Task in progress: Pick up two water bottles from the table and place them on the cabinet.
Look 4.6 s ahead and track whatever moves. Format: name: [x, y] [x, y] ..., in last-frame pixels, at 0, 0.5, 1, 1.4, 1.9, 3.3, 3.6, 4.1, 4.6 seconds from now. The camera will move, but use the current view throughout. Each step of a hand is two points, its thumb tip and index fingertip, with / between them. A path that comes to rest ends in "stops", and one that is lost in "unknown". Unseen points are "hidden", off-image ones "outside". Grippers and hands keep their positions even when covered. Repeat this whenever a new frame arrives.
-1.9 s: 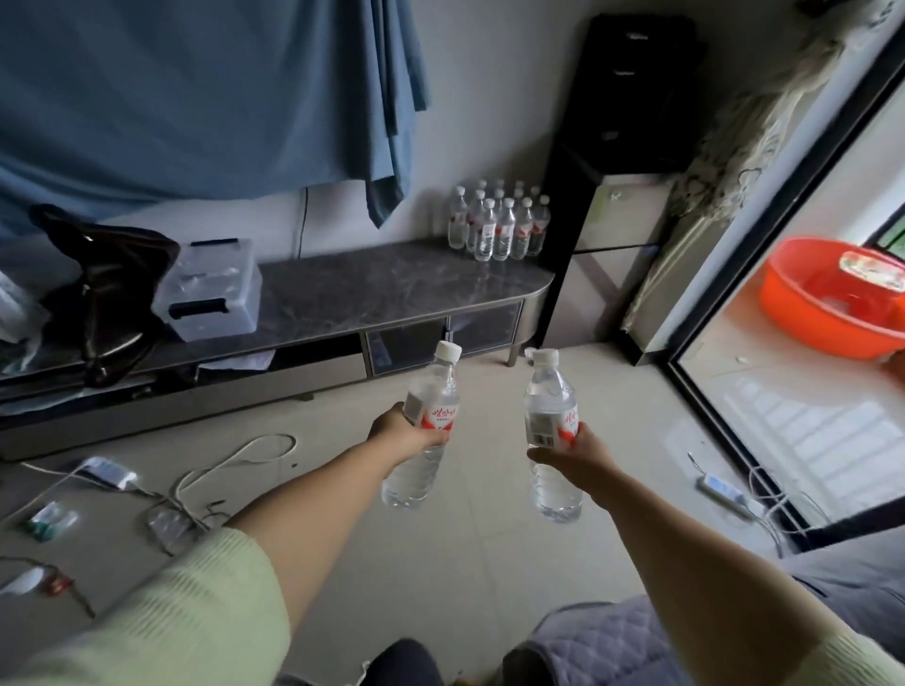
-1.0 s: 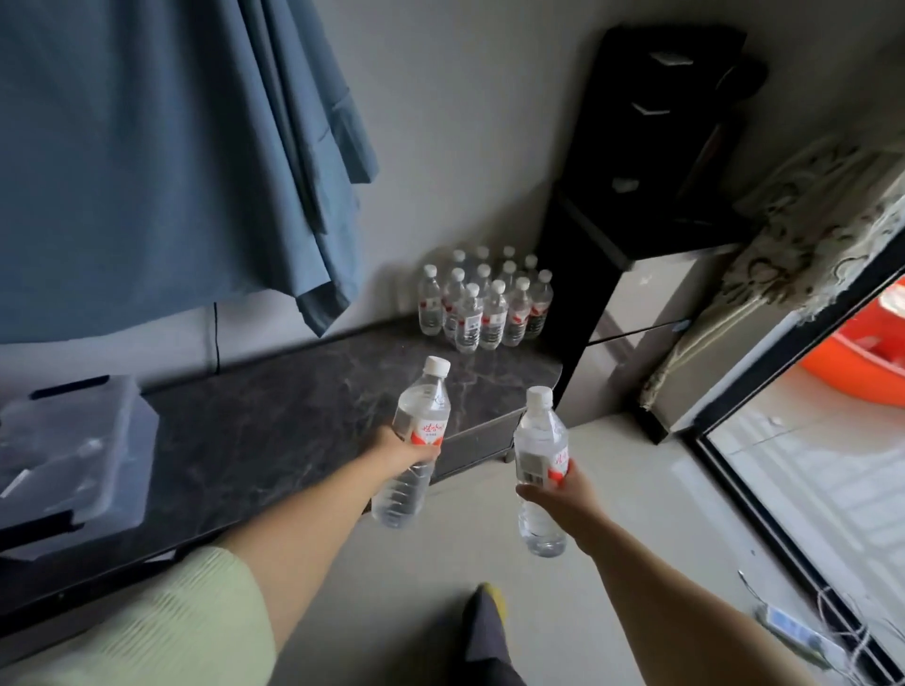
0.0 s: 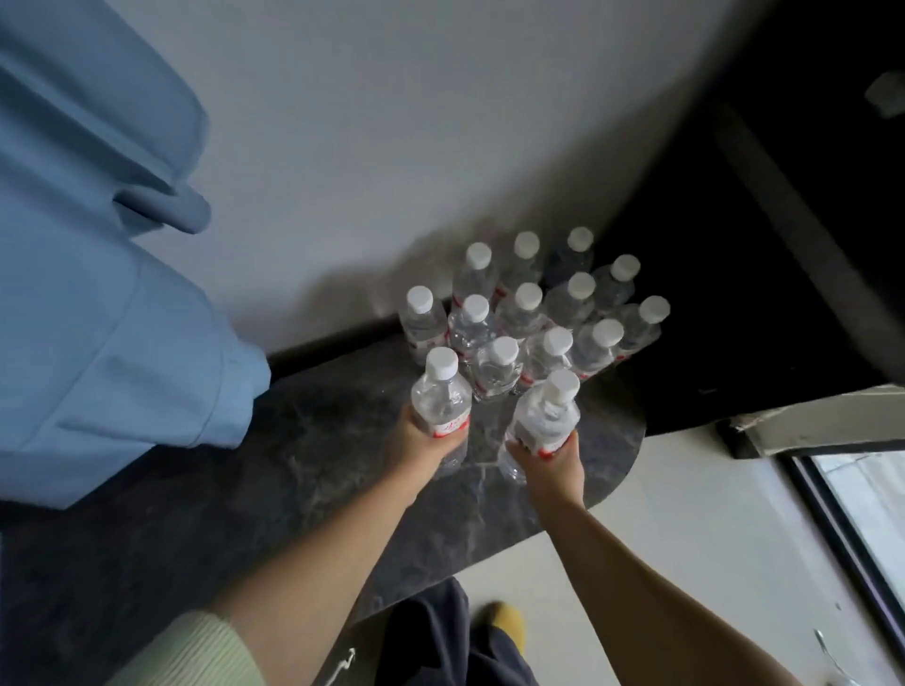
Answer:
clear water bottle with red label: [441, 410] [447, 378] [448, 380] [448, 380] [448, 380] hidden hidden hidden hidden
clear water bottle with red label: [540, 424] [526, 411] [520, 411] [520, 411] [520, 411] hidden hidden hidden hidden
left hand: [472, 428]/[440, 400] [466, 396]/[439, 365] [456, 400]/[402, 358] [478, 341]/[435, 287] [547, 232]/[472, 70] unknown
right hand: [507, 440]/[544, 420] [497, 413]/[535, 404] [499, 433]/[562, 405] [568, 368]/[631, 287] [743, 230]/outside unknown

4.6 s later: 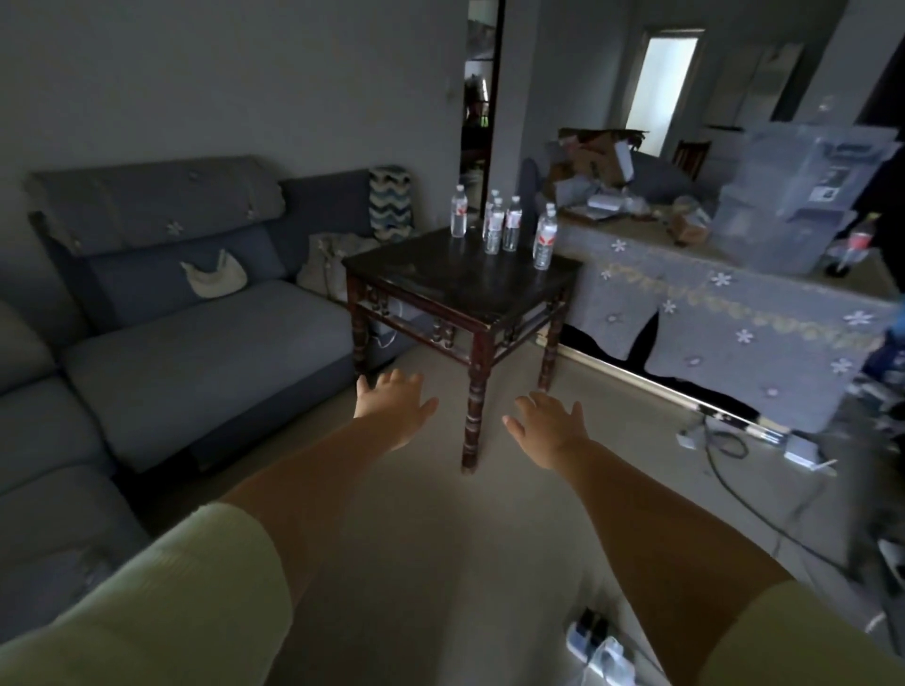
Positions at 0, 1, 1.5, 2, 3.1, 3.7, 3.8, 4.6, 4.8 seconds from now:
clear water bottle with red label: [493, 226] [493, 226] [493, 226] [493, 226] [499, 228] [501, 243] [501, 247] [541, 291] [545, 311]
clear water bottle with red label: [544, 240] [544, 240] [544, 240] [544, 240] [551, 241] [529, 249] [527, 252] [552, 314] [542, 334]
left hand: [434, 397]/[417, 381] [377, 266]/[372, 263] [395, 253]/[390, 251] [450, 235]/[446, 234] [505, 234]/[498, 232] [503, 250]/[500, 247] [502, 255]/[500, 251] [537, 300]/[543, 302] [537, 320]/[551, 324]
right hand: [507, 416]/[518, 407] [415, 283]/[423, 286] [434, 269]/[442, 273] [482, 246]/[490, 248] [537, 245]/[557, 251] [518, 253]/[534, 258] [516, 257]/[532, 260] [542, 316]/[559, 331] [533, 334]/[548, 353]

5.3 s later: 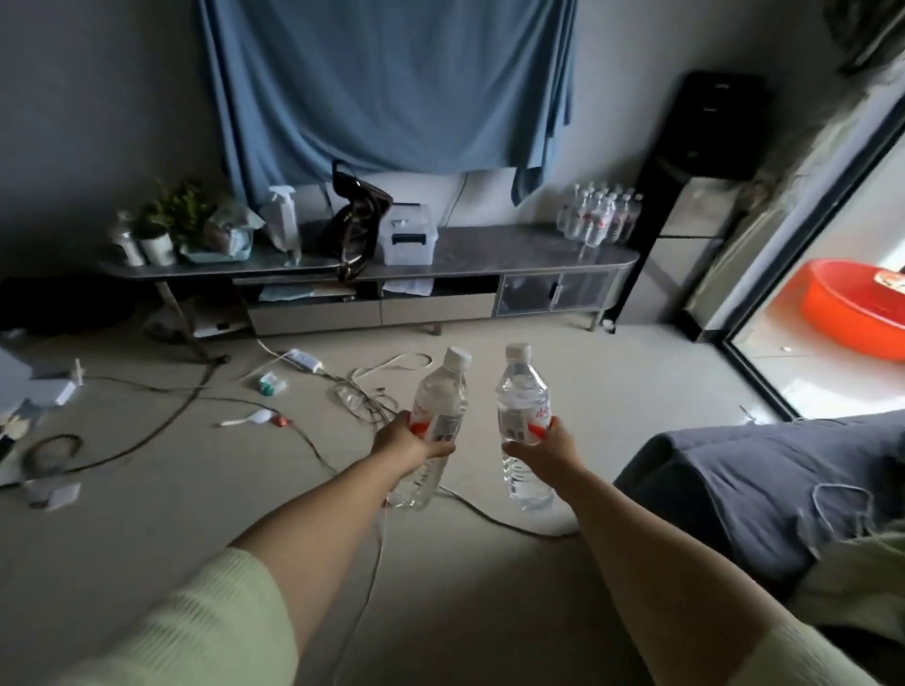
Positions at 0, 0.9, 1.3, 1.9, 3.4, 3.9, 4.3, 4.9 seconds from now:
clear water bottle with red label: [431, 429] [585, 316] [585, 267] [612, 226] [624, 213] [616, 229] [615, 229] [624, 214]
clear water bottle with red label: [525, 426] [660, 323] [651, 275] [668, 228] [650, 213] [633, 228] [632, 229] [638, 213]
left hand: [459, 447]/[427, 422] [604, 330]/[575, 318] [603, 279]/[578, 272] [625, 234]/[607, 230] [635, 216]/[621, 220] [622, 230]/[605, 232] [624, 230]/[606, 234] [625, 173]/[613, 174]
right hand: [500, 451]/[527, 432] [638, 336]/[658, 333] [632, 287]/[650, 289] [654, 239]/[665, 238] [643, 221]/[648, 223] [623, 231]/[631, 236] [625, 233]/[635, 237] [640, 175]/[641, 170]

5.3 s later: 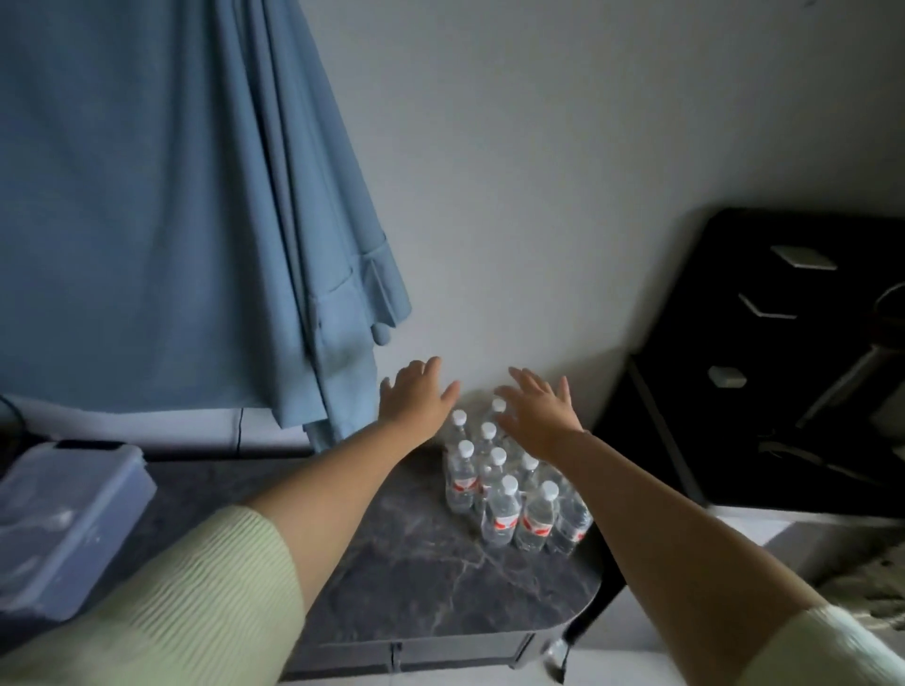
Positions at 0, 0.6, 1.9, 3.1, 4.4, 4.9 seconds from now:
left hand: [454, 378]/[436, 364] [427, 341]/[403, 331] unknown
right hand: [496, 409]/[494, 386] [482, 368]/[476, 344] unknown

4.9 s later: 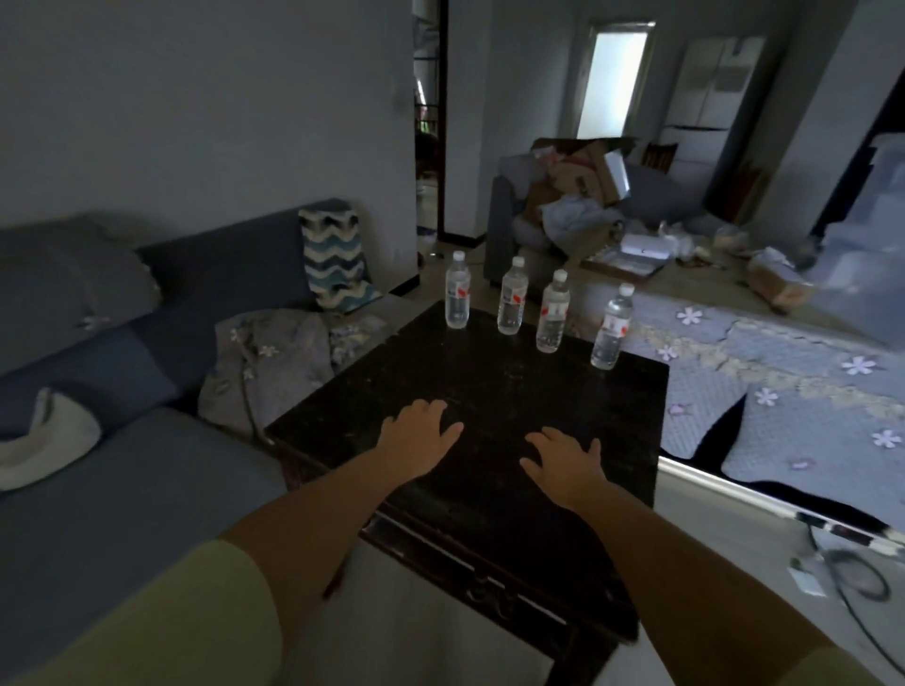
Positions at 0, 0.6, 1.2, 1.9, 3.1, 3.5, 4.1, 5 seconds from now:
clear water bottle with red label: [553, 313] [553, 313] [553, 313] [551, 324] [539, 390] [632, 453] outside hidden
clear water bottle with red label: [612, 327] [612, 327] [612, 327] [610, 333] [604, 431] [698, 547] outside hidden
left hand: [458, 419]/[440, 402] [520, 376]/[509, 367] [556, 340]/[531, 327] [566, 330]/[550, 320] [551, 398]/[551, 389] [641, 468]/[651, 450] outside unknown
right hand: [521, 456]/[526, 434] [566, 399]/[575, 389] [587, 344]/[615, 342] [591, 341]/[614, 336] [586, 420]/[611, 439] [675, 522]/[701, 552] outside unknown

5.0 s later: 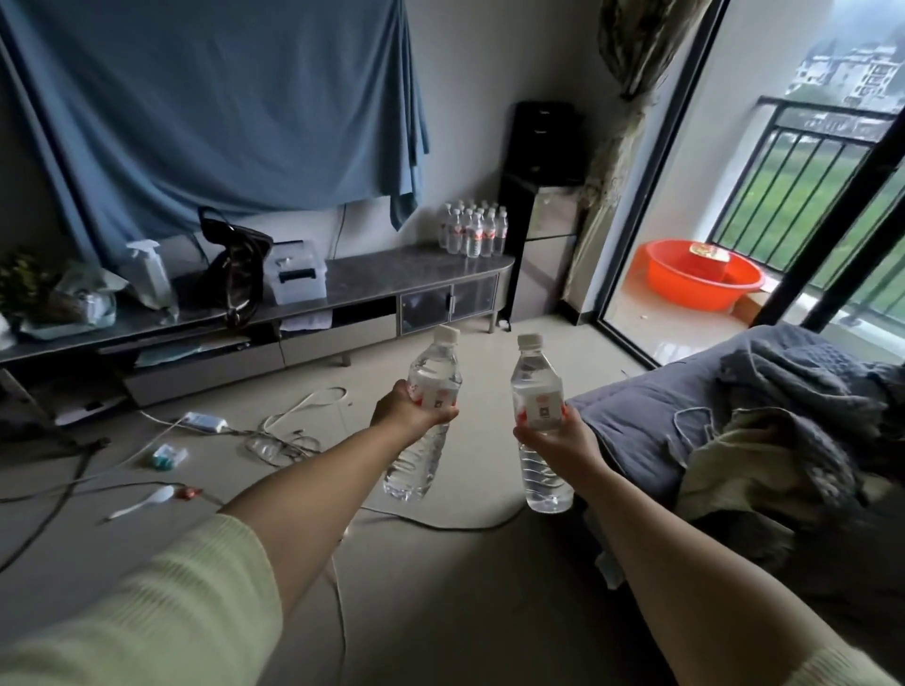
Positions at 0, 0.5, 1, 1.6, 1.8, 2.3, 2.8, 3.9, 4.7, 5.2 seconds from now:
clear water bottle with red label: [423, 414] [458, 345] [483, 300] [462, 240] [465, 235] [465, 210] [449, 208] [442, 230] [444, 199] [445, 176]
clear water bottle with red label: [540, 423] [535, 356] [543, 306] [520, 253] [520, 248] [507, 220] [483, 214] [465, 241] [461, 222] [461, 222]
left hand: [460, 409]/[425, 395] [486, 344]/[457, 339] [501, 305]/[473, 302] [476, 249]/[458, 249] [478, 245]/[460, 246] [475, 222]/[459, 222] [458, 218]/[446, 220] [449, 239]/[440, 236] [460, 185]/[447, 179] [474, 133]/[466, 122]
right hand: [511, 430]/[533, 420] [512, 367]/[530, 358] [527, 313]/[539, 310] [507, 257]/[517, 259] [507, 253]/[515, 256] [497, 224]/[503, 228] [474, 219]/[480, 220] [456, 243]/[465, 245] [475, 189]/[487, 188] [486, 140]/[495, 139]

